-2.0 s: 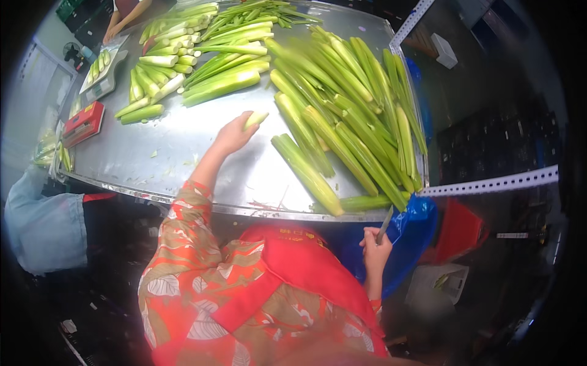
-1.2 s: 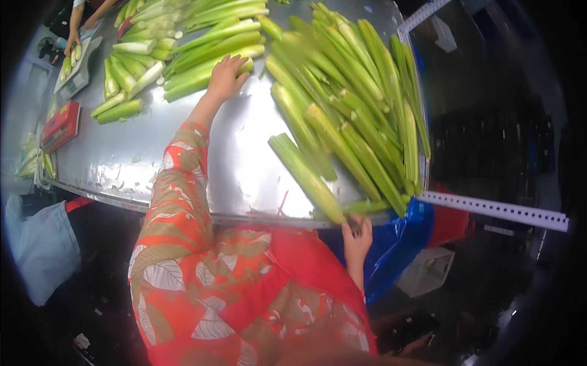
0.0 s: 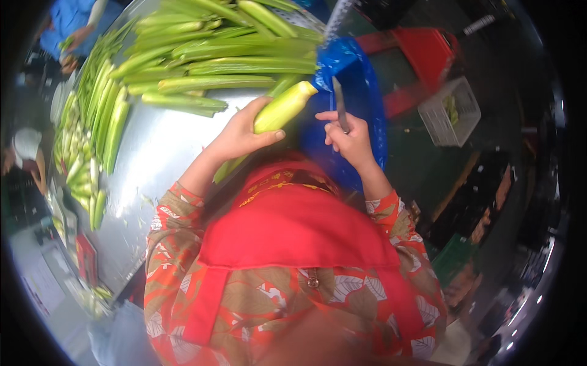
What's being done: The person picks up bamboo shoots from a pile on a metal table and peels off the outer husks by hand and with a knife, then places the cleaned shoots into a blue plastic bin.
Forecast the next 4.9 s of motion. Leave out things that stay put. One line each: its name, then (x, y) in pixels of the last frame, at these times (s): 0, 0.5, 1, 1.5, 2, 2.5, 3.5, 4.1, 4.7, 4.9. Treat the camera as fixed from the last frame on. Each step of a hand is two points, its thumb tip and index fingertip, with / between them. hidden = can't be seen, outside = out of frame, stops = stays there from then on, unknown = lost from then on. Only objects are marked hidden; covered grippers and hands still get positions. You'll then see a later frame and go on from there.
knife with wooden handle: (340, 105) (353, 126) (353, 142) (345, 139) (337, 120) (310, 124) (371, 98) (372, 144) (383, 129) (387, 123)
green bamboo shoot: (268, 122) (320, 138) (324, 147) (319, 150) (311, 109) (290, 114) (275, 110) (153, 170) (120, 142) (121, 125)
green husk strip: hidden hidden hidden hidden hidden hidden (346, 123) (369, 128) hidden hidden
left hand: (281, 135)/(275, 106) (332, 148)/(331, 132) (332, 157)/(329, 151) (327, 158)/(328, 152) (318, 81)/(328, 79) (295, 82)/(300, 78) (267, 76)/(286, 67) (169, 152)/(154, 139) (132, 139)/(117, 129) (134, 122)/(120, 111)
right hand: (329, 126)/(320, 119) (354, 140)/(351, 134) (349, 145)/(348, 145) (347, 153)/(344, 149) (322, 125)/(333, 103) (302, 129)/(308, 94) (352, 115)/(351, 96) (372, 114)/(365, 122) (370, 134)/(370, 137) (370, 135)/(371, 135)

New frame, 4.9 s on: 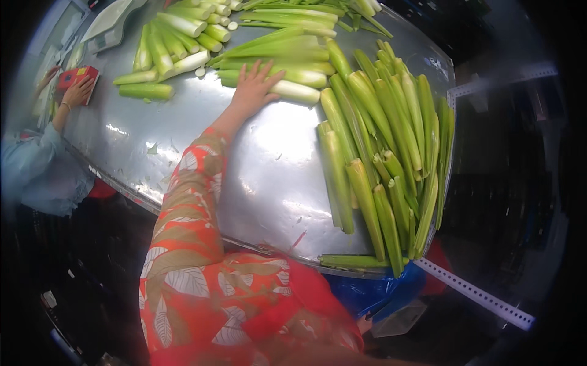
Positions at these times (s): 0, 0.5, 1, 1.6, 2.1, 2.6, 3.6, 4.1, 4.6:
knife with wooden handle: (379, 312) (394, 315) (393, 302) (375, 310) (381, 290) (386, 283) outside (379, 308) (371, 311)
green bamboo shoot: (360, 262) (360, 262) (359, 255) (362, 236) (315, 264) (325, 270) (333, 248) (362, 280) (360, 290)
left hand: (277, 97)/(283, 72) (283, 107)/(283, 92) (340, 260)/(344, 254) (344, 246)/(348, 232) (291, 275)/(291, 268) (331, 277)/(334, 269) (340, 265)/(347, 243) (367, 295)/(368, 285) (367, 305)/(362, 298)
right hand: (367, 311)/(366, 308) (381, 311)/(381, 309) (378, 303)/(381, 298) (363, 311)/(364, 305) (371, 290)/(376, 276) (367, 286)/(379, 268) (418, 364)/(429, 359) (365, 311)/(380, 307) (364, 318)/(367, 312)

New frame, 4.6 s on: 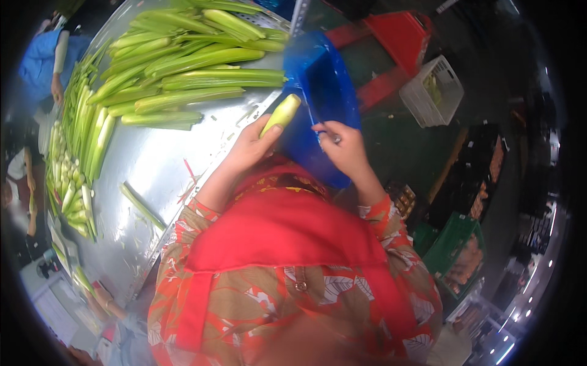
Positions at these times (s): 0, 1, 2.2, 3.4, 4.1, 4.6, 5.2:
knife with wooden handle: (316, 124) (338, 124) (260, 100) (301, 93) (396, 103) (397, 102) (375, 103)
green bamboo shoot: (271, 128) (244, 135) (100, 137) (96, 143) hidden hidden hidden
green bamboo shoot: (225, 80) (225, 80) (225, 80) (225, 80) (225, 80) (228, 79) (127, 71)
bunch of husk scraps: hidden hidden hidden (148, 232) (320, 70) hidden hidden
left hand: (280, 128)/(284, 129) (246, 111)/(266, 110) (106, 129)/(91, 124) (150, 235)/(142, 230) (326, 86)/(326, 70) (252, 88)/(256, 70) (133, 75)/(133, 63)
right hand: (322, 137)/(317, 129) (327, 140)/(326, 144) (256, 117)/(259, 116) (290, 103)/(289, 101) (378, 115)/(380, 117) (377, 112)/(379, 115) (358, 93)/(356, 87)

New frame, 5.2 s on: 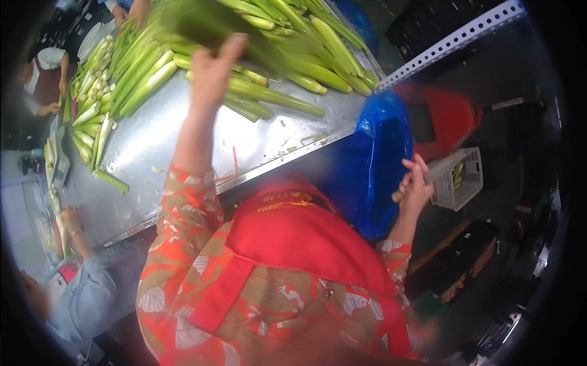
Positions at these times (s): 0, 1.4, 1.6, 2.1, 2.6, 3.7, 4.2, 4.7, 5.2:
knife with wooden handle: (424, 176) (406, 158) (482, 218) (428, 194) (376, 174) (374, 183) (375, 187) (382, 186) (377, 150)
green bamboo shoot: (225, 35) (298, 110) (288, 108) (319, 152) (340, 168) (347, 177) (344, 176) (340, 174) (342, 152)
green husk strip: hidden (330, 175) (398, 187) (395, 184) hidden hidden hidden hidden hidden
left hand: (243, 45)/(242, 32) (307, 103)/(306, 94) (307, 100)/(304, 86) (338, 137)/(344, 147) (356, 181)/(352, 170) (359, 189)/(356, 182) (366, 177)/(358, 182) (367, 166)/(362, 173) (373, 143)/(371, 142)
right hand: (416, 163)/(415, 155) (387, 163)/(390, 141) (459, 207)/(464, 188) (401, 188)/(416, 175) (375, 186)/(373, 178) (372, 194)/(371, 187) (371, 202)/(372, 190) (375, 199)/(372, 188) (355, 162)/(362, 152)

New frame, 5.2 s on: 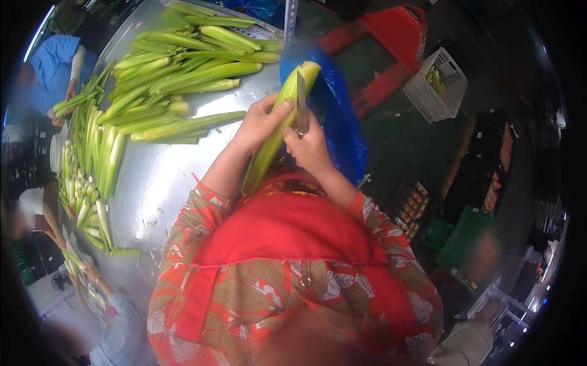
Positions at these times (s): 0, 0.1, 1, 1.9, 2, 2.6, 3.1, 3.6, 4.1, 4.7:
knife with wooden handle: (302, 105) (296, 103) hidden (378, 114) (375, 119) (327, 136) (325, 139) (331, 138) (338, 107) (319, 109)
green bamboo shoot: (277, 126) (273, 127) (213, 135) (316, 135) (307, 136) (296, 139) (290, 140) (278, 135) (179, 165) (99, 152)
left hand: (288, 101)/(294, 102) (281, 101)/(285, 97) (203, 119)/(230, 92) (341, 131)/(336, 122) (333, 130)/(324, 126) (314, 133)/(308, 133) (306, 135)/(305, 135) (291, 125)/(308, 117) (203, 151)/(198, 127) (102, 138)/(93, 129)
right hand: (285, 129)/(290, 115) (282, 129)/(286, 113) (352, 101)/(368, 82) (365, 131)/(377, 114) (363, 130)/(370, 114) (326, 144)/(323, 140) (327, 151)/(324, 149) (333, 157)/(333, 154) (332, 126)/(329, 125) (310, 130)/(312, 128)

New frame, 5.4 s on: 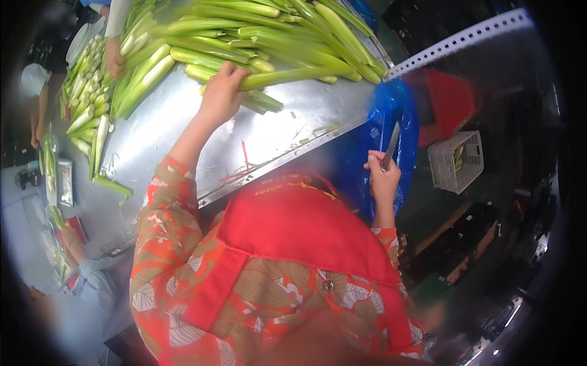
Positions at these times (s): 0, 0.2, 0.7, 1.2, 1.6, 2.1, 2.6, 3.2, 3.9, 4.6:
knife with wooden handle: (391, 148) (400, 148) (415, 167) (416, 173) (431, 178) (481, 249) (405, 172) (382, 174) (390, 173) (393, 148)
green bamboo shoot: (271, 80) (274, 65) (358, 114) (337, 138) (370, 151) (341, 126) (346, 153) (344, 164) (332, 143) (130, 65)
left hand: (246, 95)/(251, 73) (293, 95)/(284, 66) (367, 145)/(361, 137) (363, 162)/(378, 152) (373, 157)/(371, 151) (363, 130)/(362, 128) (369, 161)/(367, 161) (361, 177)/(355, 169) (352, 141)/(353, 149) (145, 59)/(137, 51)
right hand: (371, 155)/(370, 152) (377, 146)/(373, 146) (395, 164)/(391, 154) (411, 170)/(392, 173) (421, 170)/(410, 171) (478, 224)/(475, 222) (394, 181)/(393, 173) (381, 177)/(378, 173) (383, 183)/(395, 170) (384, 163)/(384, 157)

